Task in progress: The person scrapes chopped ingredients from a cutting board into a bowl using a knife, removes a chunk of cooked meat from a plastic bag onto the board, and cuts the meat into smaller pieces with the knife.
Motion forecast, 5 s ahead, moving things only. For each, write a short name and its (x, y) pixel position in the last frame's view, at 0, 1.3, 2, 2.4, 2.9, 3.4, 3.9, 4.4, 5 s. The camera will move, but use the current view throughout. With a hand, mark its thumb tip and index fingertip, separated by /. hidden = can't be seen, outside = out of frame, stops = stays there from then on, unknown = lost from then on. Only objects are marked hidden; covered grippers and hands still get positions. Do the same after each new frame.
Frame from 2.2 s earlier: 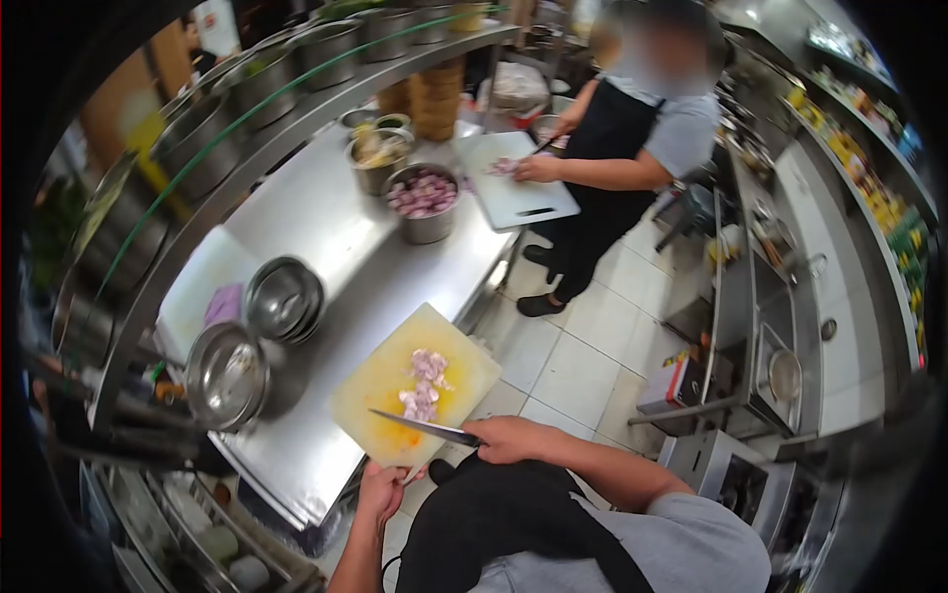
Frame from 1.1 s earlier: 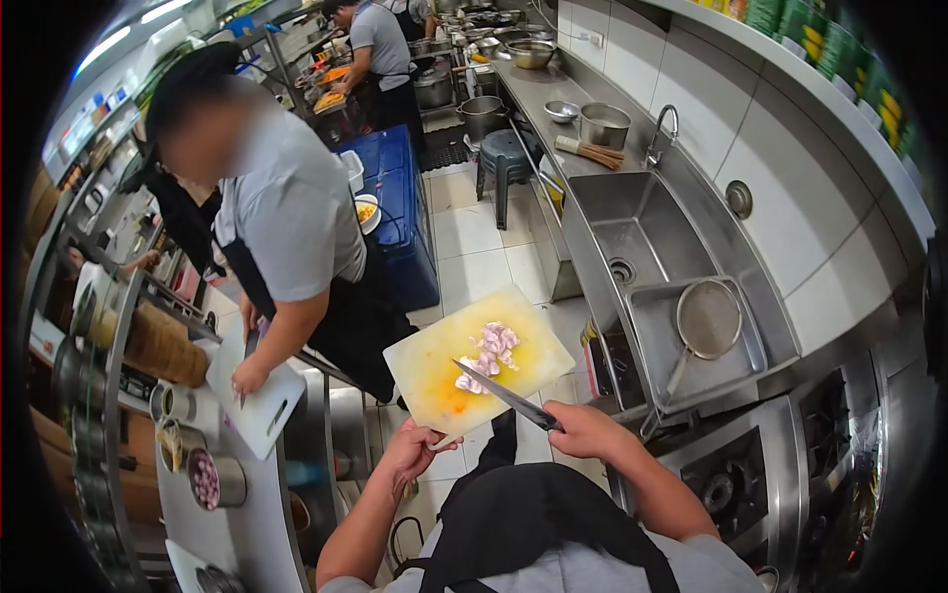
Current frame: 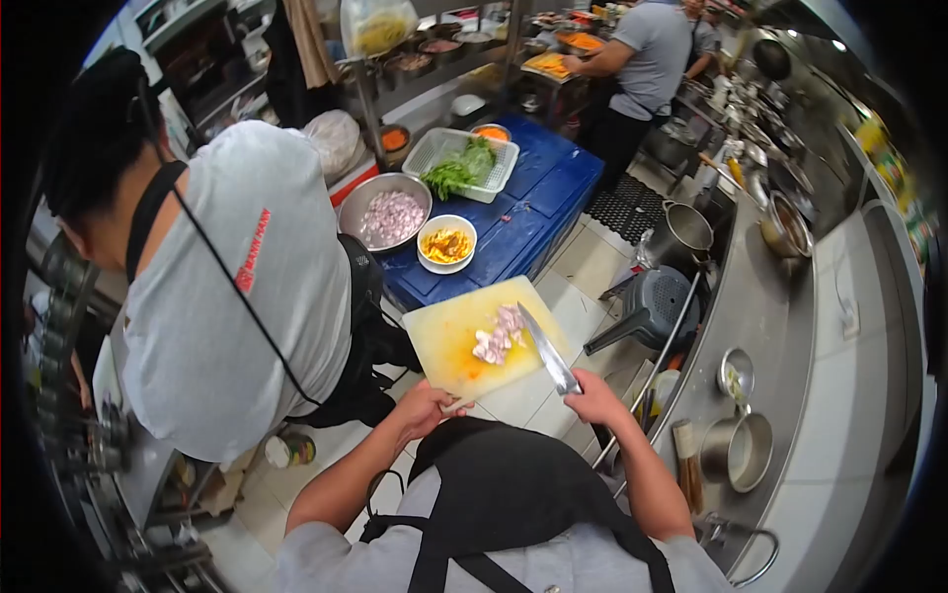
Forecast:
yellow-stained plastic cutting board: (486, 339) (409, 185) (413, 172) (428, 168) (486, 169) (508, 162) (521, 161) (517, 160) (537, 145)
black-handled kitchen knife: (551, 357) (422, 196) (438, 157) (431, 167) (510, 167) (543, 169) (555, 167) (549, 167) (566, 165)
small pile of chopped red onion: (499, 334) (397, 204) hidden hidden hidden hidden hidden hidden hidden
clear plastic bag of cooked meat: (329, 142) (329, 142) (329, 142) (329, 142) (329, 142) (329, 142) (321, 148) (322, 156) (317, 161)
left hand: (450, 401)/(463, 378) (447, 228)/(435, 227) (451, 223)/(441, 222) (460, 225)/(448, 222) (473, 228)/(472, 215) (449, 194)/(447, 195) (330, 147)/(319, 147) (311, 146)/(304, 142) (306, 144)/(301, 145)
right hand: (566, 399)/(566, 394) (437, 193)/(445, 198) (428, 168)/(432, 169) (452, 175)/(459, 175) (523, 181)/(527, 188) (547, 188)/(552, 194) (561, 190)/(561, 196) (554, 190)/(555, 195) (563, 186)/(564, 193)

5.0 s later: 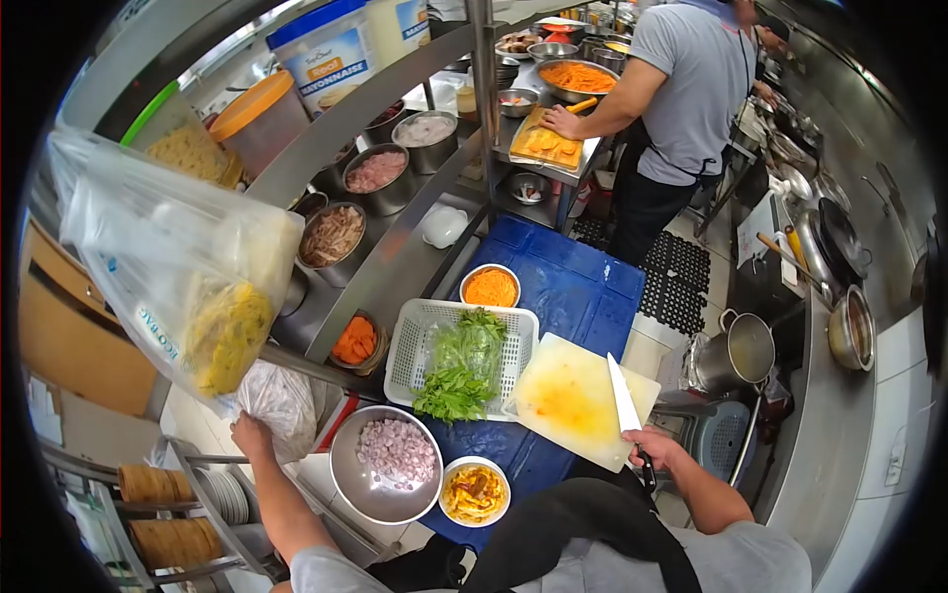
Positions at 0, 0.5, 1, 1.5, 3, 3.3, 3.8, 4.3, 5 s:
yellow-stained plastic cutting board: (584, 400) (586, 397) (657, 396) (732, 425) (568, 324) stops
black-handled kitchen knife: (628, 415) (629, 414) (684, 433) (744, 465) (602, 334) (565, 326) stops
clear plastic bag of cooked meat: (274, 409) (269, 412) (278, 464) (540, 473) (559, 426) (555, 435) (555, 437) (559, 432) (564, 436)
left hand: (250, 418)/(245, 414) (232, 415)/(237, 420) (176, 452)/(187, 434) (472, 474)/(481, 467) (561, 430)/(560, 428) (572, 446)/(566, 437) (563, 451)/(554, 441) (559, 455)/(543, 441) (589, 496)/(583, 494)
right hand: (621, 434)/(622, 440) (620, 429)/(622, 434) (667, 441)/(663, 447) (732, 462)/(727, 472) (596, 341)/(599, 346) (580, 337)/(578, 335) (570, 439)/(557, 436) (566, 428)/(558, 422) (571, 378)/(570, 378)

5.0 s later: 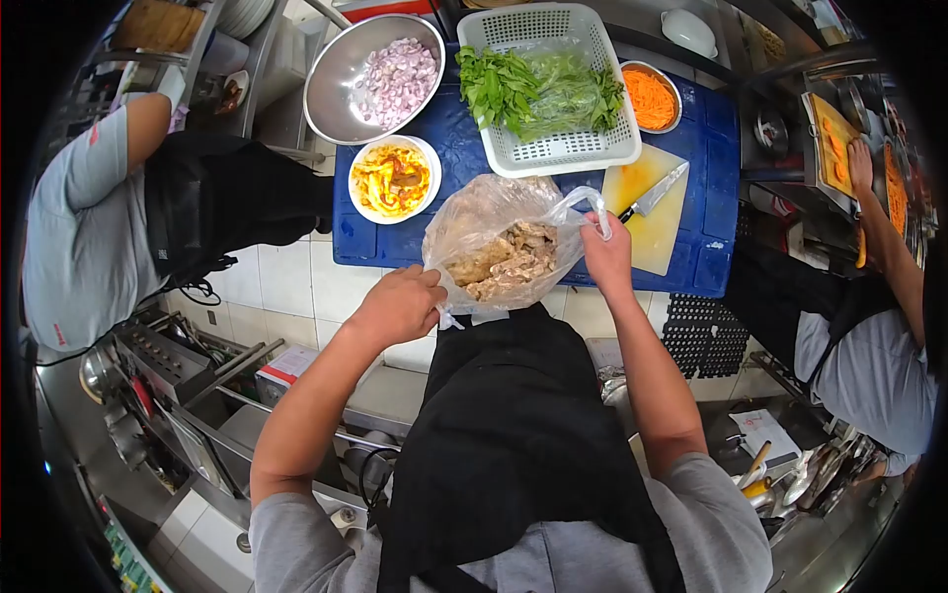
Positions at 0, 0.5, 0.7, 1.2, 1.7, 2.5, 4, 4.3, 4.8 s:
left hand: (431, 313)/(432, 304) (438, 311)/(438, 300) (448, 336)/(451, 322) (514, 286)/(519, 277) (526, 283)/(527, 271) (489, 270)/(493, 255) (503, 208)/(502, 199) (471, 206)/(469, 187) (453, 222)/(454, 199)
right hand: (585, 226)/(584, 224) (599, 222)/(596, 227) (597, 247)/(594, 252) (584, 260)/(583, 266) (596, 266)/(595, 273) (599, 231)/(595, 236) (550, 207)/(548, 215) (558, 191)/(554, 198) (554, 201)/(550, 207)

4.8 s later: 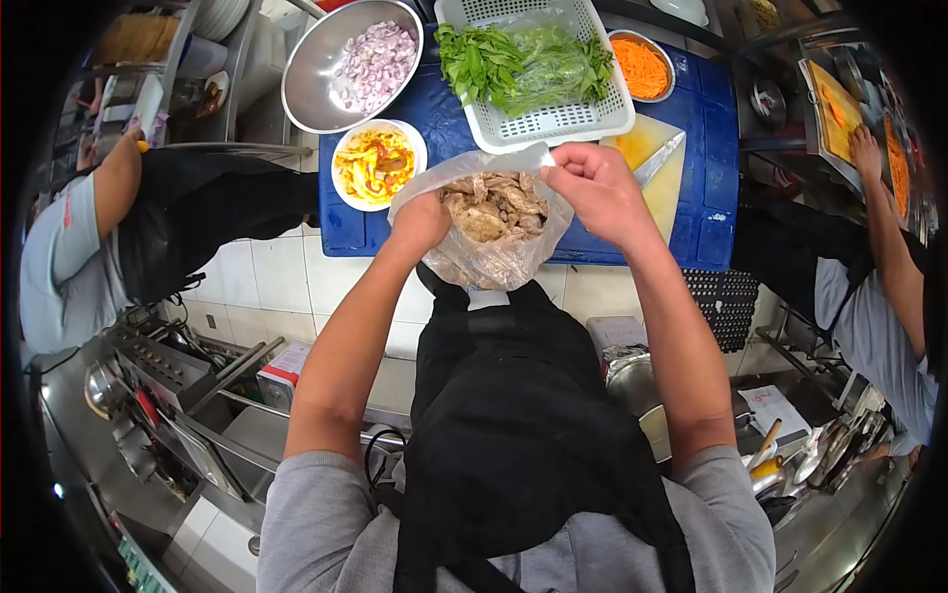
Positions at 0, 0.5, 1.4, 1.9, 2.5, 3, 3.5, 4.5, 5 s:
left hand: (441, 204)/(440, 181) (435, 222)/(432, 216) (440, 264)/(455, 235) (424, 256)/(432, 231) (459, 238)/(469, 225) (481, 223)/(493, 214) (485, 211)/(475, 210) (486, 287)/(483, 258) (469, 248)/(467, 233)
right hand: (543, 172)/(540, 179) (517, 185)/(517, 194) (526, 191)/(522, 195) (520, 195)/(515, 197) (529, 198)/(522, 199) (545, 198)/(543, 207) (552, 185)/(546, 189) (556, 195)/(557, 206) (552, 204)/(553, 215)

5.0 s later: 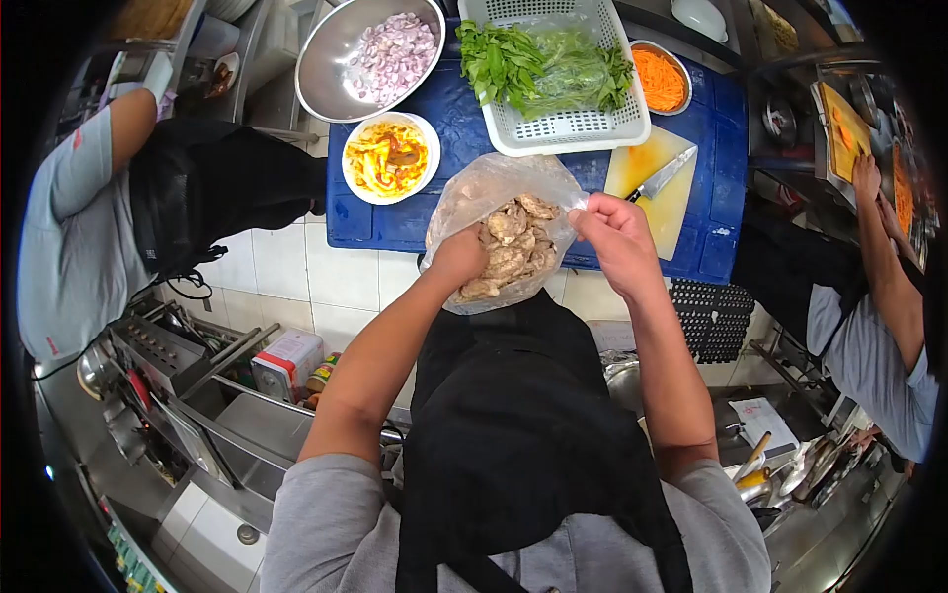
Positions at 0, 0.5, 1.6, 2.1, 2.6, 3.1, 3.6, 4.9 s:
clear plastic bag of cooked meat: (501, 233) (505, 233) (509, 234) (506, 237) (493, 236) (505, 233) (524, 243) (512, 236)
chunk of cooked meat: hidden hidden hidden (482, 242) (441, 222) (481, 168) (633, 176) (637, 175)
left hand: (478, 248)/(477, 232) (487, 233)/(479, 224) (498, 245)/(482, 233) (473, 255)/(481, 246) (424, 234)/(429, 223) (462, 188)/(462, 164) (621, 182)/(605, 162) (483, 246)/(485, 228)
right hand: (571, 214)/(572, 224) (572, 221)/(572, 234) (577, 218)/(573, 228) (563, 207)/(559, 217) (573, 196)/(575, 207) (583, 201)/(579, 208) (580, 240)/(576, 246) (599, 213)/(595, 219)

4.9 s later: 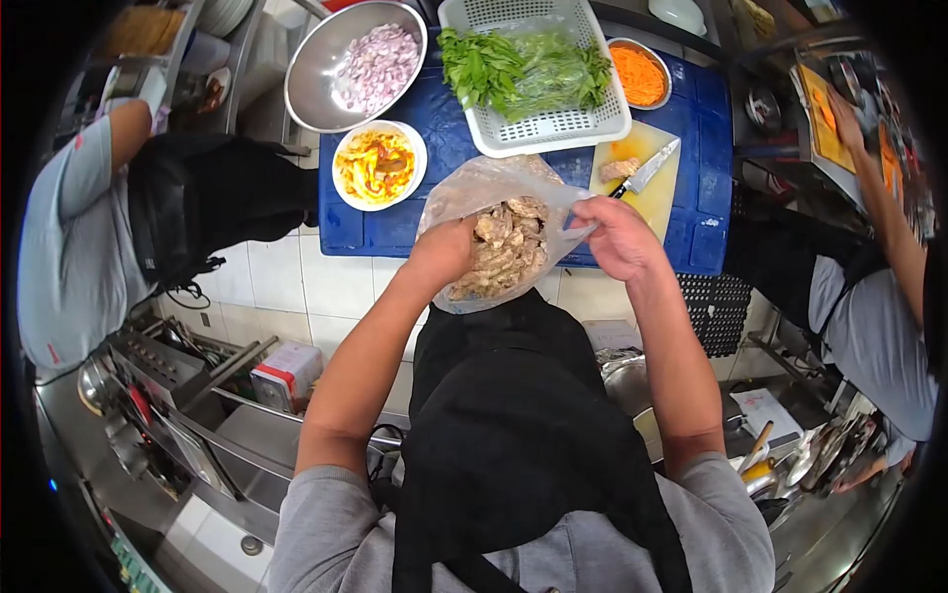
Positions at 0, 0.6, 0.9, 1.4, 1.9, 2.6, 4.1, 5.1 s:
left hand: (470, 245)/(471, 228) (525, 192)/(532, 173) (513, 161)/(514, 159) (511, 175)/(513, 171) (512, 178)/(515, 168) (484, 235)/(485, 220) (501, 222)/(497, 202) (499, 184)/(497, 181)
right hand: (578, 204)/(575, 210) (588, 185)/(585, 194) (574, 184)/(571, 193) (556, 182)/(554, 189) (561, 174)/(553, 177) (560, 163)/(548, 165) (569, 173)/(558, 179) (550, 179)/(547, 188)

